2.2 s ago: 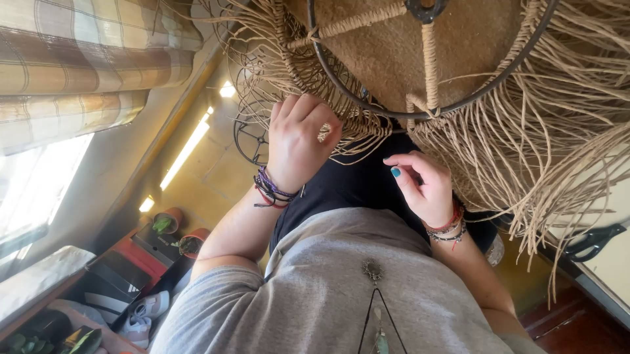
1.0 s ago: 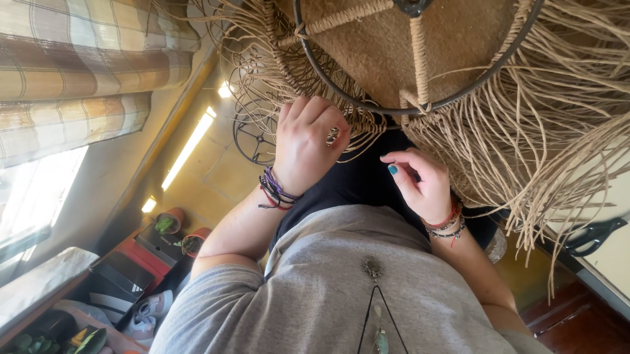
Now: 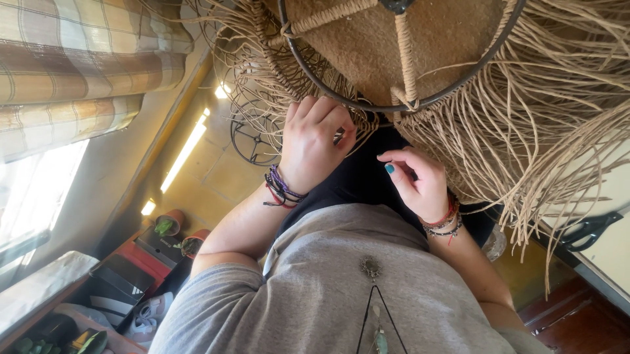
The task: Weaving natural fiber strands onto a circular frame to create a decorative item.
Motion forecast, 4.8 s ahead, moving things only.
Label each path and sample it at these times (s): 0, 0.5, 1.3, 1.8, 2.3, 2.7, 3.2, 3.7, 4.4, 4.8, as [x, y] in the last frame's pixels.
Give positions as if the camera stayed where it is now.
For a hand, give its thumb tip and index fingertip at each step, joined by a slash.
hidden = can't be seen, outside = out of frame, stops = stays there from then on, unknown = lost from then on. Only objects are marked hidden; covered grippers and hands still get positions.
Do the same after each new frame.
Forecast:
tan fiber strand: hidden hidden hidden hidden hidden hidden outside [524, 295] [439, 325] [444, 318]
left hand: [350, 125]/[343, 130] [350, 126]/[343, 131] [370, 130]/[363, 136] [400, 144]/[408, 130] [551, 258]/[569, 255] [591, 279]/[609, 278] [621, 327]/outside [470, 185]/[485, 207] [485, 301]/[534, 280] [410, 223]/[461, 231]
right hand: [390, 161]/[382, 157] [390, 162]/[382, 158] [393, 167]/[385, 161] [446, 227]/[433, 219] outside outside outside outside/[624, 327] [462, 291]/[445, 281] [469, 280]/[457, 268]

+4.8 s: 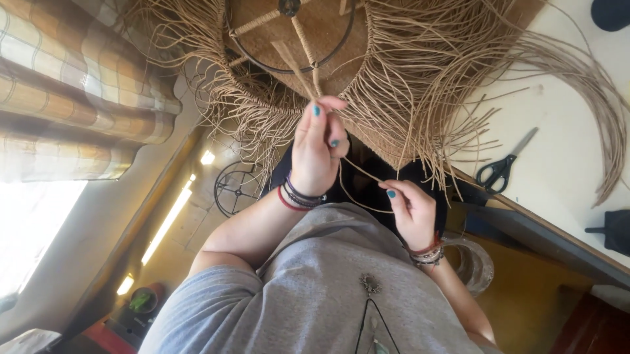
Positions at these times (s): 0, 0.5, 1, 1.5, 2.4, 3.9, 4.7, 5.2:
tan fiber strand: [374, 209] [353, 163] [348, 156] [333, 169] [322, 129] [326, 127] [322, 128] [291, 191]
left hand: [314, 106]/[344, 103] [300, 89]/[318, 90] [276, 78]/[290, 90] [319, 148]/[318, 108] [326, 163]/[320, 169] [248, 58]/[258, 80] [322, 137]/[317, 152] [316, 158]/[312, 161]
right hand: [393, 188]/[383, 184] [375, 198]/[367, 194] [385, 188]/[379, 199] [357, 144]/[346, 135] [330, 142]/[322, 141] [335, 135]/[341, 142] [326, 174]/[317, 170] [438, 159]/[431, 147]

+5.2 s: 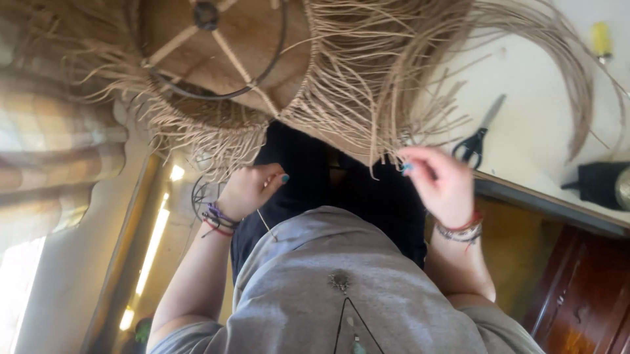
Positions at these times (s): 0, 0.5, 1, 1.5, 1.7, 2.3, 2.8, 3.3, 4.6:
tan fiber strand: hidden hidden [417, 183] [354, 205] [348, 213] [341, 213] [322, 179] [315, 172] [282, 143]
left hand: [283, 178]/[280, 181] [362, 184]/[361, 187] [385, 149]/[423, 146] [180, 117]/[191, 119] [290, 143]/[316, 129] [336, 175]/[364, 173] [232, 125]/[248, 131] [222, 128]/[235, 135] [299, 181]/[292, 187]
right hand: [410, 161]/[401, 150] [441, 102]/[429, 95] [452, 212]/[439, 208] [472, 183]/[460, 193] [397, 190]/[383, 192] [354, 182]/[342, 194] [373, 194]/[357, 191] [353, 189]/[350, 194] [294, 162]/[282, 154]

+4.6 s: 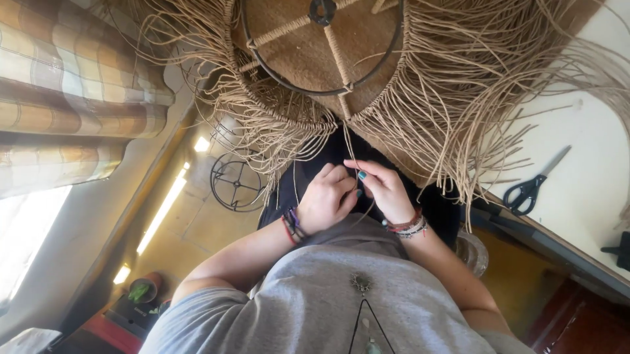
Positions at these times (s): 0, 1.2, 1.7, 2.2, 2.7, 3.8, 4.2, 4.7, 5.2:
tan fiber strand: [350, 149] [347, 142] [349, 143] [341, 207] [304, 214] hidden hidden hidden hidden
tan fiber strand: hidden hidden hidden hidden hidden [602, 204] [601, 211] [429, 230] [413, 244]
left hand: [359, 191]/[350, 195] [294, 99]/[300, 127] [265, 65]/[273, 88] [338, 150]/[354, 178] [324, 174]/[312, 179] [477, 216]/[485, 220] [502, 199]/[525, 200] [321, 113]/[345, 114] [410, 185]/[438, 175]
right hand: [358, 171]/[347, 160] [359, 148]/[358, 152] [359, 156]/[363, 163] [354, 185]/[345, 176] [469, 204]/[461, 191] [570, 143]/[560, 131] [575, 227]/[563, 220] [544, 233]/[531, 222] [430, 225]/[417, 216]

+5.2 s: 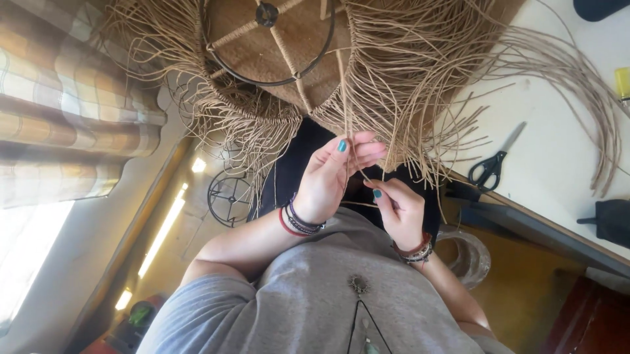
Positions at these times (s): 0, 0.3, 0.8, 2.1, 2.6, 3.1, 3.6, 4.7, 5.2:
tan fiber strand: [360, 203] [356, 198] [341, 161] [290, 111] [308, 133] [305, 128] [312, 140] [302, 134] [311, 170]
left hand: [345, 141]/[370, 132] [336, 140]/[362, 132] [278, 100]/[290, 102] [306, 130]/[302, 116] [315, 165]/[311, 173] [308, 111]/[302, 108] [305, 152]/[308, 125] [286, 112]/[297, 142] [295, 164]/[293, 167]
right hand: [379, 187]/[367, 181] [375, 192]/[363, 193] [383, 192]/[373, 188] [299, 114]/[297, 112] [323, 151]/[314, 148] [317, 132]/[314, 129] [317, 139]/[309, 138] [318, 170]/[319, 177] [353, 183]/[340, 166]

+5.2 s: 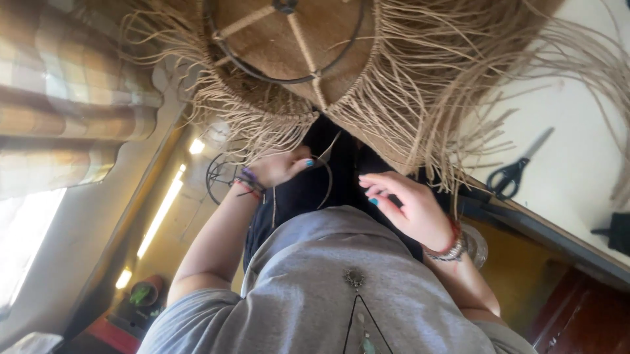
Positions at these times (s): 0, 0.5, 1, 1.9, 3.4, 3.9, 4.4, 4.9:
tan fiber strand: [326, 172] [339, 147] hidden hidden hidden hidden hidden hidden
tan fiber strand: hidden hidden [513, 178] [400, 226] [360, 187] [313, 128] [326, 136] [332, 132]
left hand: [307, 163]/[305, 166] [395, 198]/[392, 197] [487, 174]/[494, 162] [409, 171]/[437, 157] [327, 160]/[356, 147] [326, 133]/[318, 107] [333, 168]/[325, 177] [326, 111]/[327, 100]
right hand: [375, 195]/[362, 177] [498, 108]/[501, 95] [556, 175]/[538, 170] [410, 206]/[397, 197] [397, 188]/[380, 183] [314, 110]/[310, 105] [335, 150]/[325, 144] [336, 130]/[336, 122]

